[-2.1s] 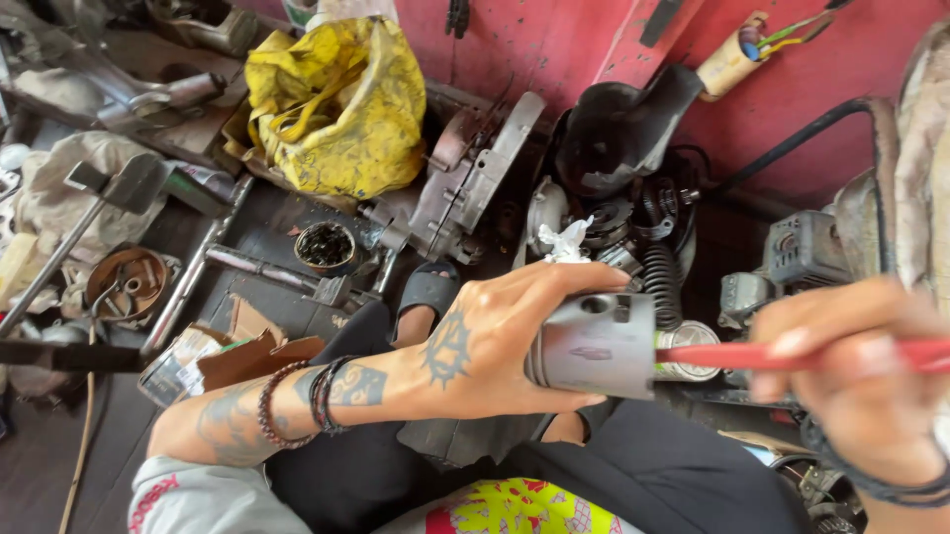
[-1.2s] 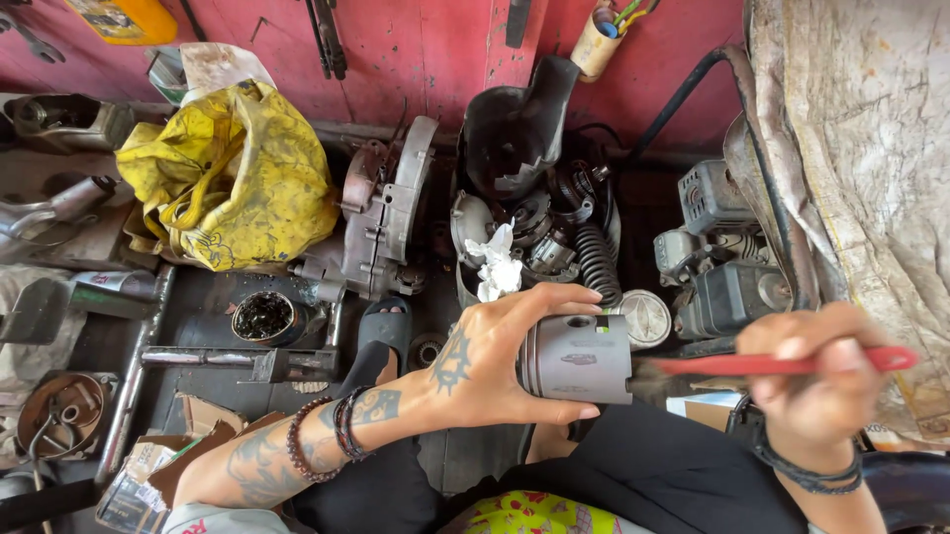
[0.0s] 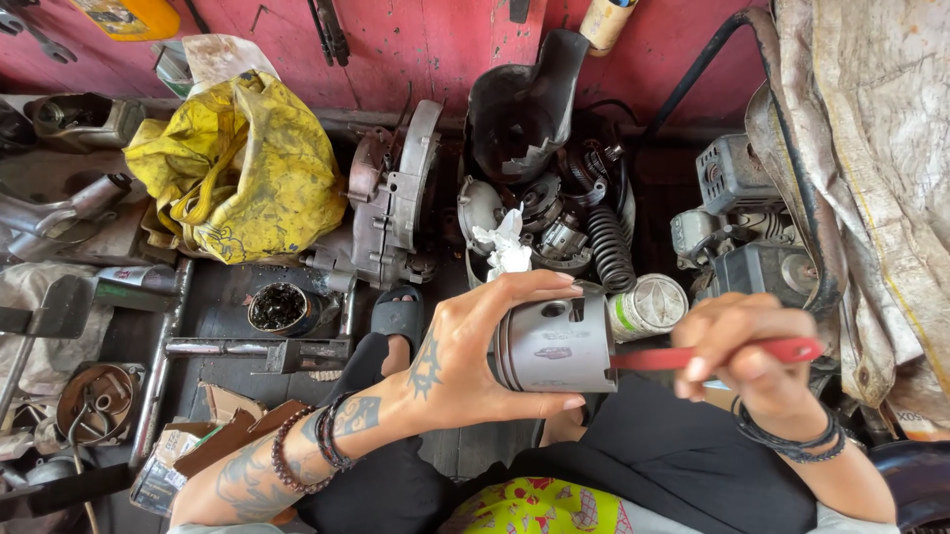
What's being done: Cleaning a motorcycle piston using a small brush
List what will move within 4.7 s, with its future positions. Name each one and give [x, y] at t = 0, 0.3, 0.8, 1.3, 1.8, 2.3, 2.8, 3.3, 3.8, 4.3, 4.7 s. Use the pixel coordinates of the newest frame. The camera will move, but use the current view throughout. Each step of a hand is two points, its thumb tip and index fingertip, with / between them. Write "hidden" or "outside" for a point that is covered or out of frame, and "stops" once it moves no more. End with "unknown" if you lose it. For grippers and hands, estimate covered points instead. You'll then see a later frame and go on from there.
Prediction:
small red wire brush: [695, 359] [724, 347] [694, 355] [666, 363] [692, 352] [707, 334] [703, 334] [687, 341] [676, 347] [677, 348] [668, 352]
left hand: [572, 398]/[562, 285] [573, 407]/[567, 291] [571, 404]/[564, 289] [571, 400]/[566, 297] [569, 401]/[565, 295] [567, 402]/[562, 301] [566, 400]/[558, 307] [564, 398]/[558, 309] [566, 404]/[563, 310] [568, 407]/[569, 311] [568, 405]/[570, 314]
right hand: [744, 365]/[696, 374] [794, 334]/[739, 362] [748, 351]/[701, 369] [708, 373]/[671, 384] [755, 351]/[703, 372] [777, 318]/[730, 345] [770, 317]/[725, 343] [746, 327]/[701, 353] [730, 339]/[686, 361] [732, 338]/[689, 364] [723, 348]/[677, 367]

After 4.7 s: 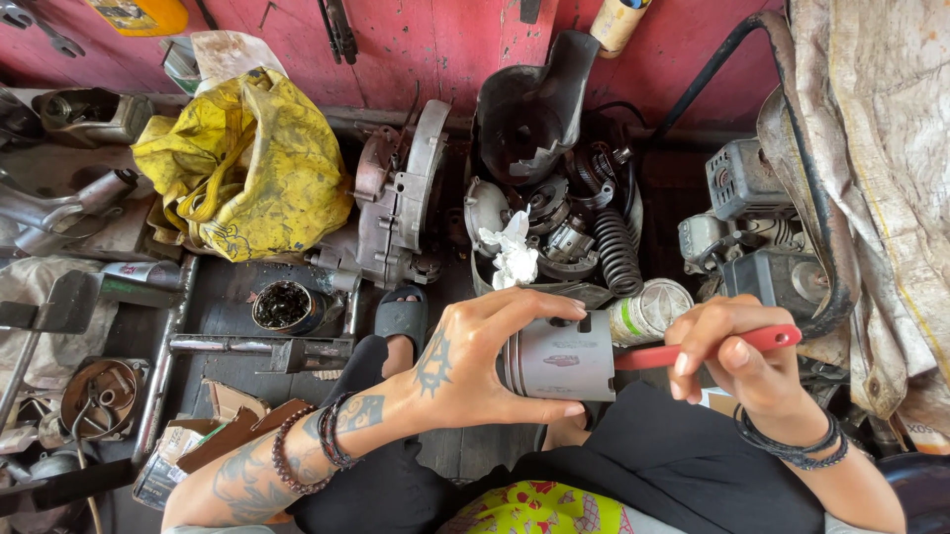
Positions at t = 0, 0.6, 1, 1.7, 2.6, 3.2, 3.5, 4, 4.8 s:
small red wire brush: [675, 355] [683, 352] [674, 357] [706, 341] [706, 340] [721, 346] [679, 360] [680, 364] [681, 356]
right hand: [732, 351]/[684, 370] [743, 341]/[695, 365] [730, 357]/[678, 374] [775, 327]/[725, 353] [764, 319]/[721, 347] [790, 334]/[740, 358] [735, 371]/[681, 382] [739, 375]/[688, 389] [745, 356]/[694, 376]

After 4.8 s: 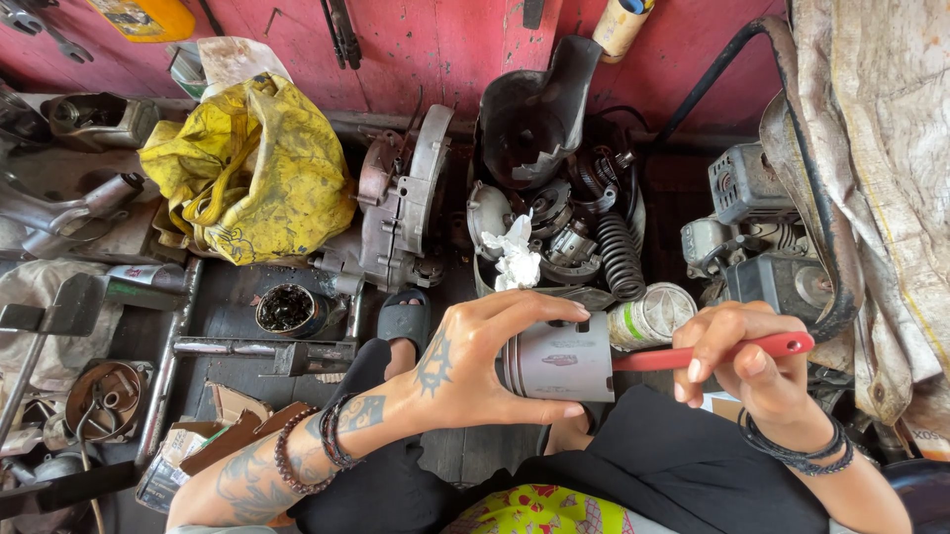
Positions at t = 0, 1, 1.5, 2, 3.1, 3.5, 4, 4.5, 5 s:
small red wire brush: [684, 357] [664, 358] [701, 348] [689, 353] [706, 349] [703, 352] [699, 353] [708, 346] [708, 340]
right hand: [749, 357]/[697, 377] [718, 357]/[672, 370] [745, 365]/[693, 380] [755, 349]/[700, 371] [775, 346]/[718, 367] [768, 353]/[713, 368] [762, 353]/[704, 371] [772, 338]/[718, 362] [769, 333]/[720, 356]

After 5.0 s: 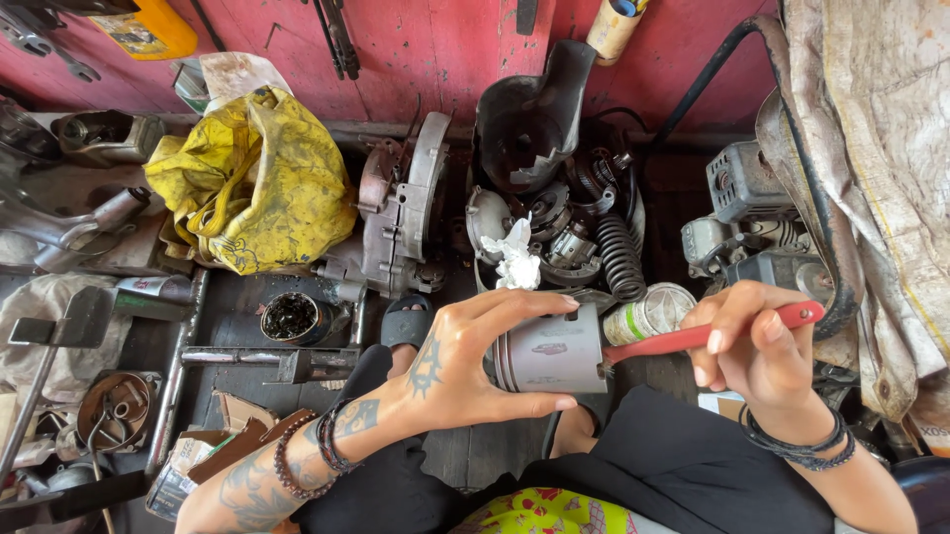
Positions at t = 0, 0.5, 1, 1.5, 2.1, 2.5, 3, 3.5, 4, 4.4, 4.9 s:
small red wire brush: [702, 337] [656, 339] [731, 318] [728, 315] [651, 323] [679, 313] [714, 299] [683, 304] [664, 318] [649, 332] [659, 337]
left hand: [565, 403]/[568, 307] [560, 399]/[566, 310] [555, 391]/[553, 298] [554, 392]/[549, 297] [559, 402]/[556, 309] [559, 404]/[557, 308] [557, 400]/[554, 307] [555, 399]/[552, 308] [556, 405]/[557, 313] stops
right hand: [762, 328]/[716, 352] [686, 362]/[654, 351] [781, 335]/[746, 323] [780, 332]/[746, 317] [671, 324]/[654, 315] [706, 308]/[692, 293] [754, 289]/[735, 283] [714, 296]/[697, 289] [683, 315]/[686, 303] [673, 353]/[663, 322] [702, 356]/[674, 331]

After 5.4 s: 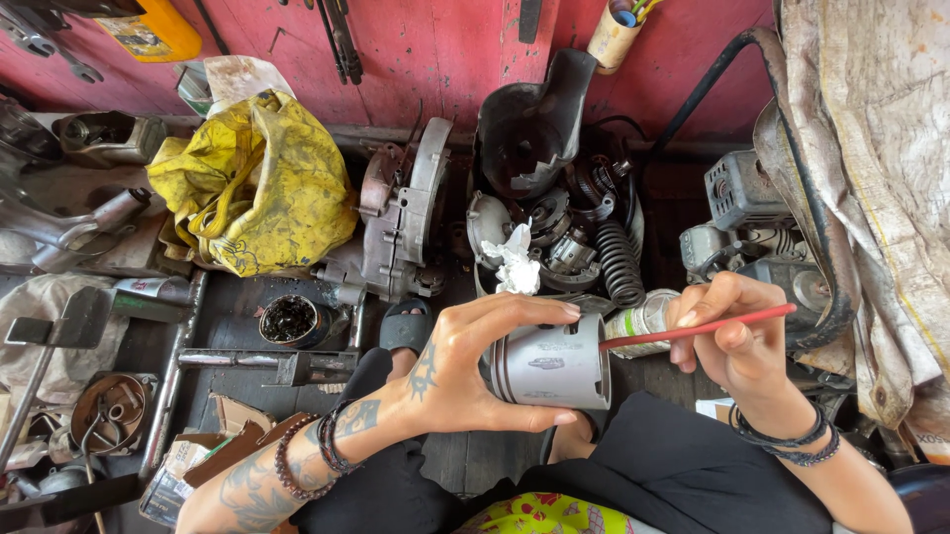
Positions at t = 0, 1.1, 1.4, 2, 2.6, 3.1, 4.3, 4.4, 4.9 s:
silver motorcycle piston: [549, 362] [545, 360] [543, 360] [531, 354] [513, 353] [505, 358] [300, 518] [310, 503] [297, 485]
small red wire brush: [675, 332] [652, 348] [696, 340] [660, 353] [628, 348] [630, 343] [481, 350] [458, 355] [422, 357]
left hand: [564, 413]/[567, 316] [559, 410]/[565, 316] [555, 410]/[561, 317] [549, 408]/[548, 314] [530, 400]/[528, 308] [526, 406]/[521, 314] outside/[276, 468] [349, 527]/[282, 458] [341, 503]/[267, 453]
right hand: [732, 336]/[693, 328] [697, 344]/[666, 337] [717, 346]/[685, 340] [702, 333]/[668, 335] [639, 352]/[619, 349] [666, 333]/[623, 346] [523, 322]/[488, 323] [481, 341]/[447, 323] [439, 340]/[423, 326]

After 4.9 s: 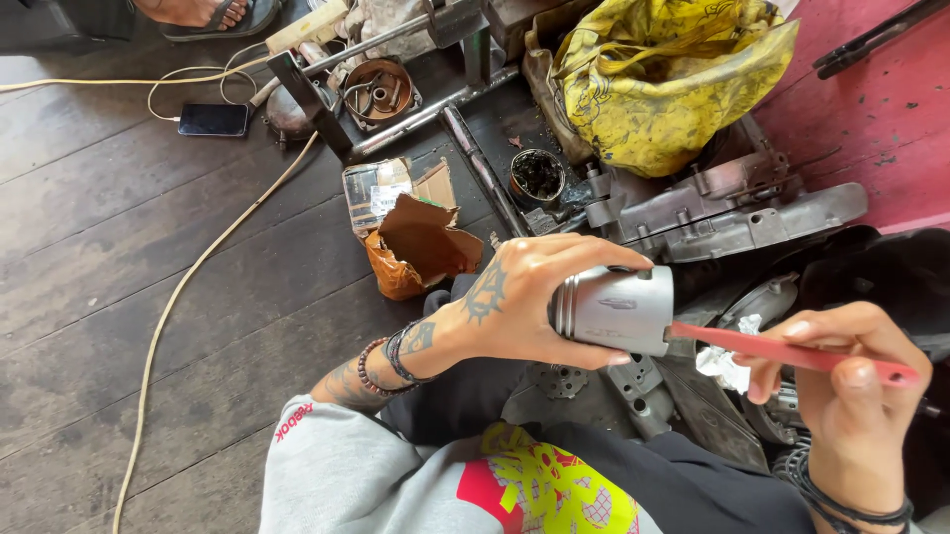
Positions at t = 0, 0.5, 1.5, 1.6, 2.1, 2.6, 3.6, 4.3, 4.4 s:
silver motorcycle piston: [615, 309] [600, 314] [792, 371] [792, 362] [643, 480] [413, 500] outside [307, 430] [305, 402]
small red wire brush: [779, 350] [752, 331] [902, 391] [894, 386] outside outside outside [367, 511] [361, 485]
left hand: [613, 354]/[640, 269] [604, 360]/[627, 272] [771, 407]/[852, 351] [768, 404]/[845, 345] [620, 525]/[690, 473] outside/[465, 484] outside [263, 443]/[358, 438] [271, 409]/[358, 412]
right hand: [851, 367]/[804, 332] [848, 336]/[783, 322] outside/[906, 375] outside/[901, 374] outside/[734, 529] outside outside outside/[383, 519] [411, 528]/[380, 495]

